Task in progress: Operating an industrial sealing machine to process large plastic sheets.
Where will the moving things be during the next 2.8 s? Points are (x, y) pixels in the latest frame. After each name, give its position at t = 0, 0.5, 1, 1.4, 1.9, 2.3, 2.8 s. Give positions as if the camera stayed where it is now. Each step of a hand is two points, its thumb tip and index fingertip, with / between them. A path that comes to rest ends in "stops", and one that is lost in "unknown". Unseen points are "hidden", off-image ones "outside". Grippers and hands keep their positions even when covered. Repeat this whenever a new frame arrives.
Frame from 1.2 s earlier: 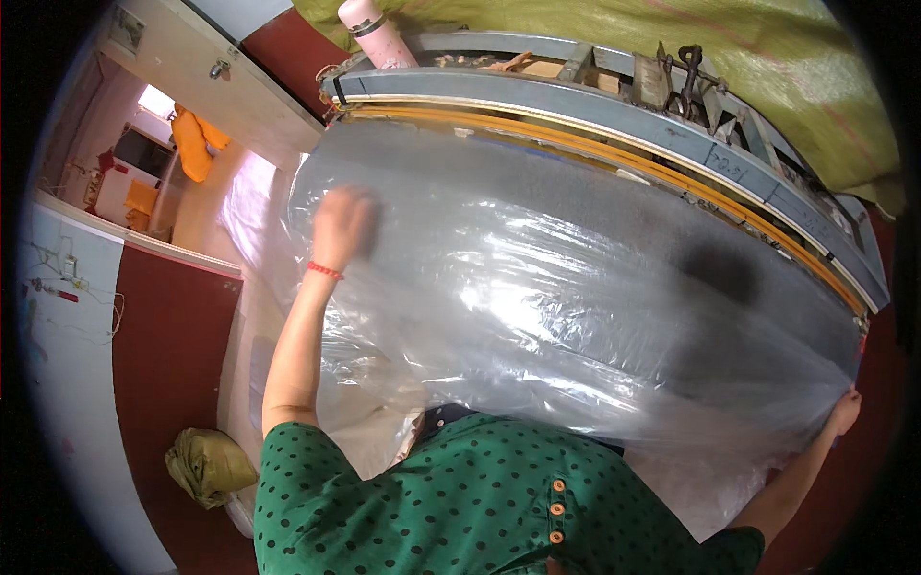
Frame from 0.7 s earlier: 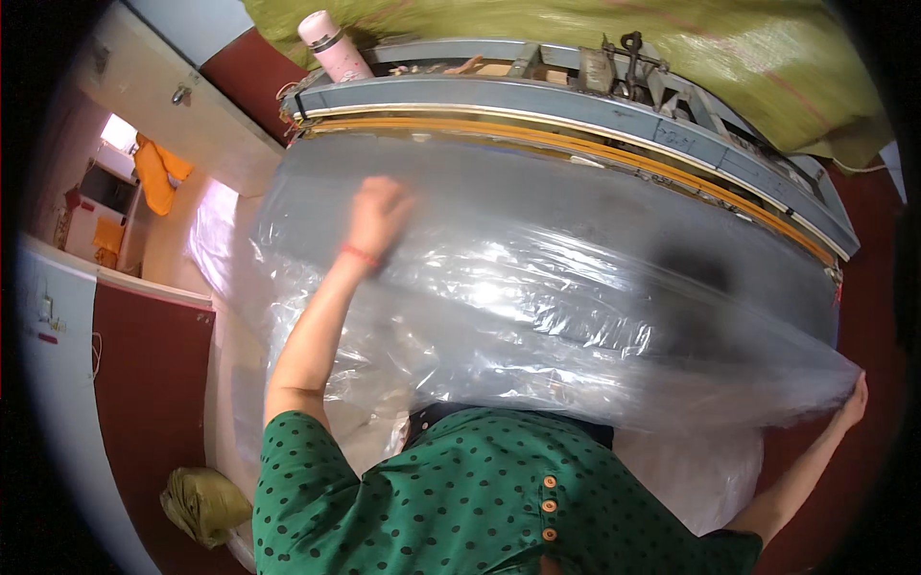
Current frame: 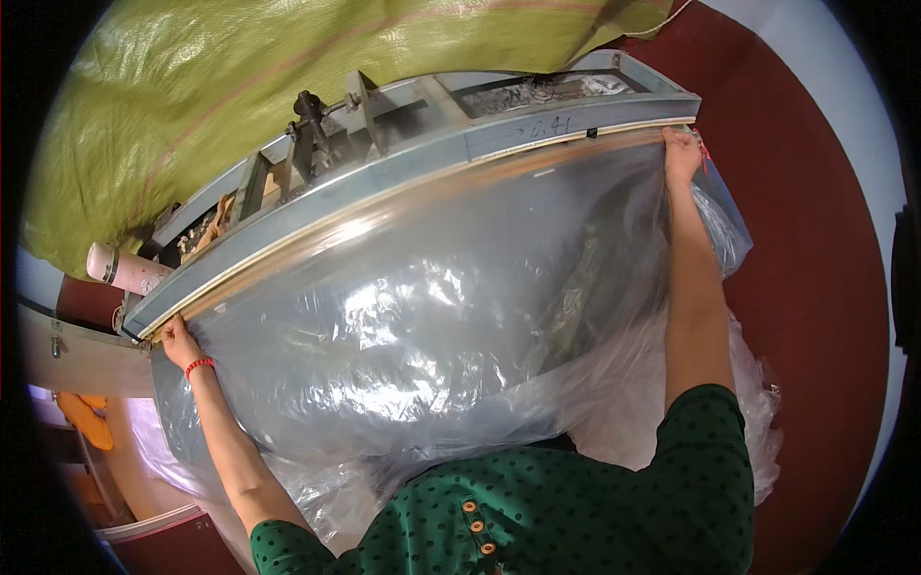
large clear plastic sheet: (446, 323) (404, 341) (329, 389) (427, 372) (406, 403) (416, 365) (422, 340)
left hand: (174, 313)/(179, 322) (171, 327)/(173, 325) (161, 389)/(154, 388) (299, 407)/(269, 377) (246, 368)/(225, 356) (204, 323)/(211, 324) (195, 302)/(195, 310)
right hand: (669, 128)/(674, 135) (678, 114)/(684, 115) (347, 284)/(355, 274) (646, 197)/(655, 201) (698, 204)/(700, 207) (653, 150)/(651, 154) (634, 131)/(638, 133)

